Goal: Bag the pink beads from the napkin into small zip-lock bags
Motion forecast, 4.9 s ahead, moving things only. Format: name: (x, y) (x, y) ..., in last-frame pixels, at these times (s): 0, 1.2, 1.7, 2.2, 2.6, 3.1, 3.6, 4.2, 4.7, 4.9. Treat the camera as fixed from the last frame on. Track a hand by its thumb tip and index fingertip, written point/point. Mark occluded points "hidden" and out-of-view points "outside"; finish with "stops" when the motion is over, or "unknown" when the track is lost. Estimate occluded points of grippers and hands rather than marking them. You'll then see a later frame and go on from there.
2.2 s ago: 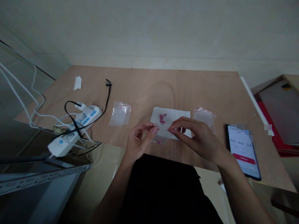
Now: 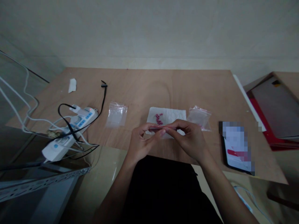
small clear zip-lock bag: (160, 131) (200, 120) (196, 119) stops
small clear zip-lock bag: (116, 116) (117, 110) (122, 108) (148, 119) (155, 123) (153, 130) (147, 132) (146, 133) (151, 131) (150, 129)
pinch of pink beads: hidden hidden hidden hidden hidden hidden (161, 115) (158, 115) (149, 125) hidden
left hand: (164, 130)/(163, 129) (126, 108)/(108, 103) (130, 108)/(116, 97) (157, 124)/(149, 105) (166, 134)/(158, 109) (159, 138)/(158, 125) (158, 135)/(152, 127) (155, 136)/(151, 128) (163, 134)/(156, 121) (165, 134)/(155, 123)
right hand: (162, 128)/(163, 131) (209, 108)/(208, 105) (203, 109)/(205, 102) (156, 115)/(151, 115) (156, 128)/(154, 120) (158, 141)/(153, 140) (164, 116)/(159, 113) (160, 113)/(157, 116) (152, 127)/(145, 133) (152, 135)/(149, 135)

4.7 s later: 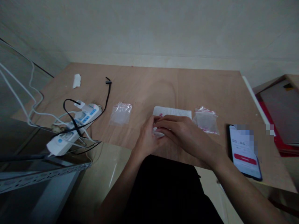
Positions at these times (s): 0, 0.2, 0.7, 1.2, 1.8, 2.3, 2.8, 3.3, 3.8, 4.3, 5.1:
small clear zip-lock bag: (157, 131) (157, 129) (168, 129) (172, 130) (173, 130) (172, 130) (169, 131) (168, 132) (169, 133) (209, 119) (211, 122)
small clear zip-lock bag: (121, 114) (121, 114) (121, 114) (121, 114) (121, 114) (121, 114) (121, 114) (121, 114) (121, 114) (123, 110) (162, 127)
left hand: (168, 134)/(162, 121) (171, 135)/(161, 122) (164, 126)/(162, 125) (167, 126)/(166, 128) (167, 125)/(166, 127) (168, 126)/(166, 126) (170, 127)/(170, 128) (169, 127)/(168, 128) (171, 130)/(173, 133) (133, 110)/(113, 102) (173, 134)/(170, 113)
right hand: (158, 127)/(151, 132) (158, 135)/(155, 134) (176, 127)/(173, 128) (182, 129)/(181, 129) (177, 128)/(183, 112) (175, 128)/(176, 118) (170, 129)/(170, 127) (171, 128)/(168, 130) (171, 128)/(170, 128) (221, 102)/(229, 96) (168, 125)/(163, 126)

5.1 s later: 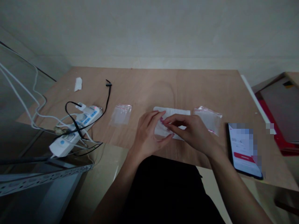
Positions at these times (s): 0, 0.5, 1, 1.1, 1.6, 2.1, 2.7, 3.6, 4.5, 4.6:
small clear zip-lock bag: (160, 126) (161, 138) (155, 139) (151, 136) (146, 134) (150, 129) (159, 129) (155, 128) (175, 118) (175, 116)
left hand: (172, 133)/(167, 113) (167, 142)/(168, 122) (161, 141)/(159, 134) (160, 139)/(154, 131) (157, 136)/(151, 126) (160, 133)/(153, 123) (169, 132)/(164, 121) (172, 130)/(156, 121) (162, 121)/(165, 121) (162, 121)/(165, 120)
right hand: (166, 125)/(161, 126) (163, 133)/(156, 139) (161, 136)/(159, 134) (165, 126)/(163, 123) (164, 122)/(161, 122) (167, 119)/(163, 122) (163, 126)/(157, 128) (158, 133)/(154, 133) (177, 122)/(175, 122) (177, 122)/(176, 120)

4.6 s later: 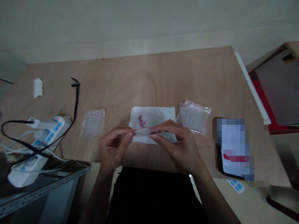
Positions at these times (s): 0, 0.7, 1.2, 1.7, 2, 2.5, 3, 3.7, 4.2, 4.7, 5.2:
small clear zip-lock bag: (143, 133) (142, 133) (147, 134) (148, 136) (152, 142) (141, 153) (189, 119) (190, 124) stops
small clear zip-lock bag: (93, 124) (93, 124) (93, 124) (93, 124) (93, 124) (93, 124) (94, 118) (106, 141) (122, 147) (132, 152) (122, 150)
pinch of pink beads: hidden hidden hidden hidden hidden hidden hidden hidden hidden (135, 127) (141, 122)
left hand: (132, 134)/(136, 132) (140, 132)/(142, 130) (146, 129)/(147, 127) (147, 131)/(151, 132) (152, 142)/(153, 144) (135, 153)/(139, 155) (103, 119)/(82, 115) (123, 149)/(96, 126) (135, 154)/(119, 132) (134, 154)/(131, 146) (128, 150)/(121, 148)
right hand: (151, 136)/(149, 133) (152, 130)/(150, 133) (152, 130)/(147, 130) (154, 135)/(145, 133) (148, 143)/(148, 139) (141, 154)/(134, 158) (192, 102)/(199, 94) (115, 139)/(110, 136) (124, 150)/(117, 152) (129, 158)/(127, 157) (140, 128)/(138, 125)

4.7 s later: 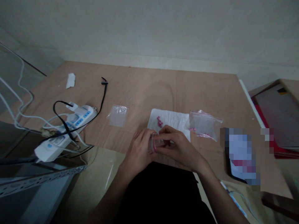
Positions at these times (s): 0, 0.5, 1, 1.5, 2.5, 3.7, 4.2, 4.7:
small clear zip-lock bag: (153, 144) (143, 142) (141, 140) (155, 135) (162, 139) (165, 145) (168, 145) (171, 148)
pinch of pink beads: (160, 123) (160, 122) (161, 121) (154, 132) hidden hidden hidden hidden
left hand: (155, 145)/(156, 137) (151, 141)/(146, 138) (148, 140)/(143, 136) (164, 139)/(158, 125) (155, 140)/(155, 136) (165, 142)/(165, 143) (168, 143)/(166, 143) (169, 143)/(168, 145)
right hand: (155, 145)/(154, 144) (158, 127)/(157, 124) (163, 121)/(160, 124) (159, 134)/(154, 134) (170, 139)/(167, 135) (167, 144)/(165, 144) (175, 143)/(166, 141) (176, 141)/(170, 140)

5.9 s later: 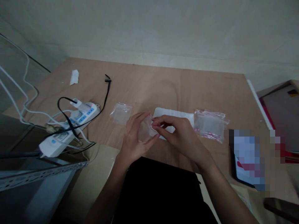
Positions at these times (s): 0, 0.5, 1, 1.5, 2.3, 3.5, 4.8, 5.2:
small clear zip-lock bag: (146, 128) (150, 138) (144, 138) (153, 132) (160, 142) (170, 142) (221, 121) (216, 126)
pinch of pink beads: hidden (162, 118) (162, 117) (157, 126) hidden hidden hidden hidden
left hand: (157, 132)/(151, 114) (156, 139)/(153, 130) (152, 137)/(149, 129) (160, 135)/(154, 125) (168, 147)/(160, 131) (170, 138)/(168, 137) (128, 111)/(116, 104) (127, 111)/(119, 101)
right hand: (156, 126)/(150, 126) (161, 129)/(158, 129) (163, 118)/(158, 120) (159, 126)/(154, 127) (169, 141)/(166, 142) (173, 136)/(172, 140) (232, 115)/(234, 110) (229, 112)/(240, 103)

